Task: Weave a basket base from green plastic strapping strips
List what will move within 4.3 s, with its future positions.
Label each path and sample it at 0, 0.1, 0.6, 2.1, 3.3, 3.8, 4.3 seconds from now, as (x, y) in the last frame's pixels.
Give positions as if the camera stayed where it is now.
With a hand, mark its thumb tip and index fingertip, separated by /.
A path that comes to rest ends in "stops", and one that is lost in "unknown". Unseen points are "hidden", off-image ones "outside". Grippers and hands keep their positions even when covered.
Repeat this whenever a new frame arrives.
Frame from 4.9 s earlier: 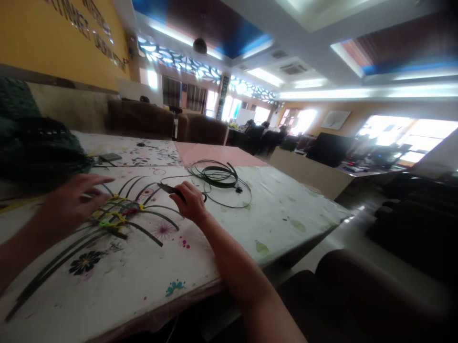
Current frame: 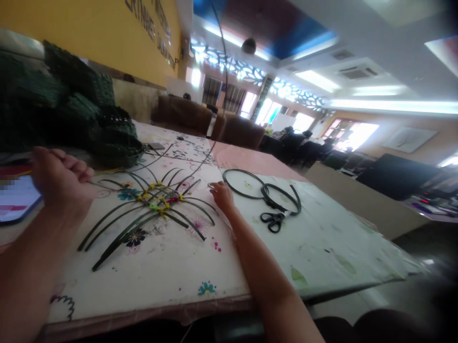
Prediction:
woven green strap base with yellow clips: (158, 198) (158, 198) (158, 198) (166, 201) (173, 202) (165, 200) (157, 199)
long thin green strip: (213, 146) (201, 148) (151, 152) (208, 175) (219, 173) (258, 166) (294, 163)
left hand: (42, 145)/(61, 158) (43, 145)/(61, 159) (34, 140)/(53, 155) (173, 187)/(163, 198) (173, 191)/(172, 187) unknown
right hand: (213, 190)/(210, 186) (207, 192)/(205, 188) (204, 164)/(203, 165) (230, 159)/(218, 154) (254, 152)/(249, 161) (302, 132)/(288, 142) (266, 148)/(261, 157)

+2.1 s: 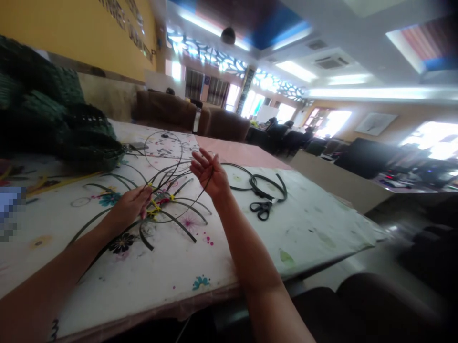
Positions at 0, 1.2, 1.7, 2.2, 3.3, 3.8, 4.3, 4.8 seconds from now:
woven green strap base with yellow clips: (153, 203) (159, 203) (151, 202) (142, 201) (138, 202) (148, 200) stops
long thin green strip: (193, 171) (204, 169) (242, 159) (274, 153) (187, 171) (202, 184) (218, 154) (234, 142)
left hand: (157, 188)/(148, 200) (158, 192)/(157, 188) unknown
right hand: (214, 154)/(201, 150) (237, 146)/(233, 154) (280, 122)/(267, 134) (247, 141)/(244, 149) (189, 194)/(196, 202) (176, 202)/(186, 209) (217, 170)/(210, 174) (235, 168)/(228, 172)

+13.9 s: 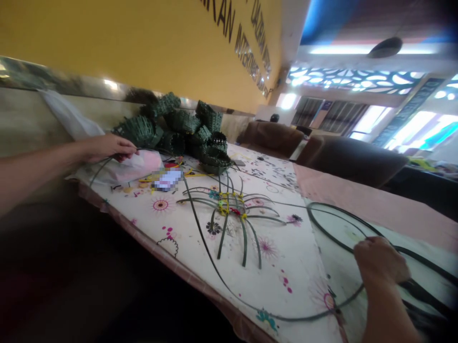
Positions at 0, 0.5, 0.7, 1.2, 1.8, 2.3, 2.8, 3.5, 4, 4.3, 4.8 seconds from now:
long thin green strip: (286, 319) (277, 302) (277, 306) (224, 324) (256, 321) (256, 313) (282, 280) (277, 272) (276, 294) (274, 290) (263, 288)

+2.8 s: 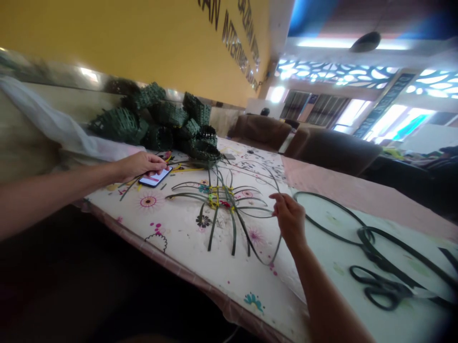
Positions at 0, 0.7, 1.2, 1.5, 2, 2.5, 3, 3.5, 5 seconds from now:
long thin green strip: (268, 265) (263, 258) (261, 278) (260, 275) (249, 274) (259, 269) (265, 270) (260, 271) (289, 227)
left hand: (167, 169)/(167, 171) (174, 169)/(172, 171) (196, 181)/(193, 184) (200, 185)/(198, 188) (197, 189)/(197, 191) (194, 188)/(192, 191) (202, 195)/(199, 196) (200, 192)/(197, 194) (230, 220)/(223, 224)
right hand: (276, 196)/(269, 199) (282, 204)/(233, 217) (263, 223)/(220, 228) (254, 222)/(233, 242) (248, 243)/(238, 259) (256, 221)/(243, 238) (262, 202)/(254, 186) (263, 202)/(250, 197) (231, 215)/(229, 218)

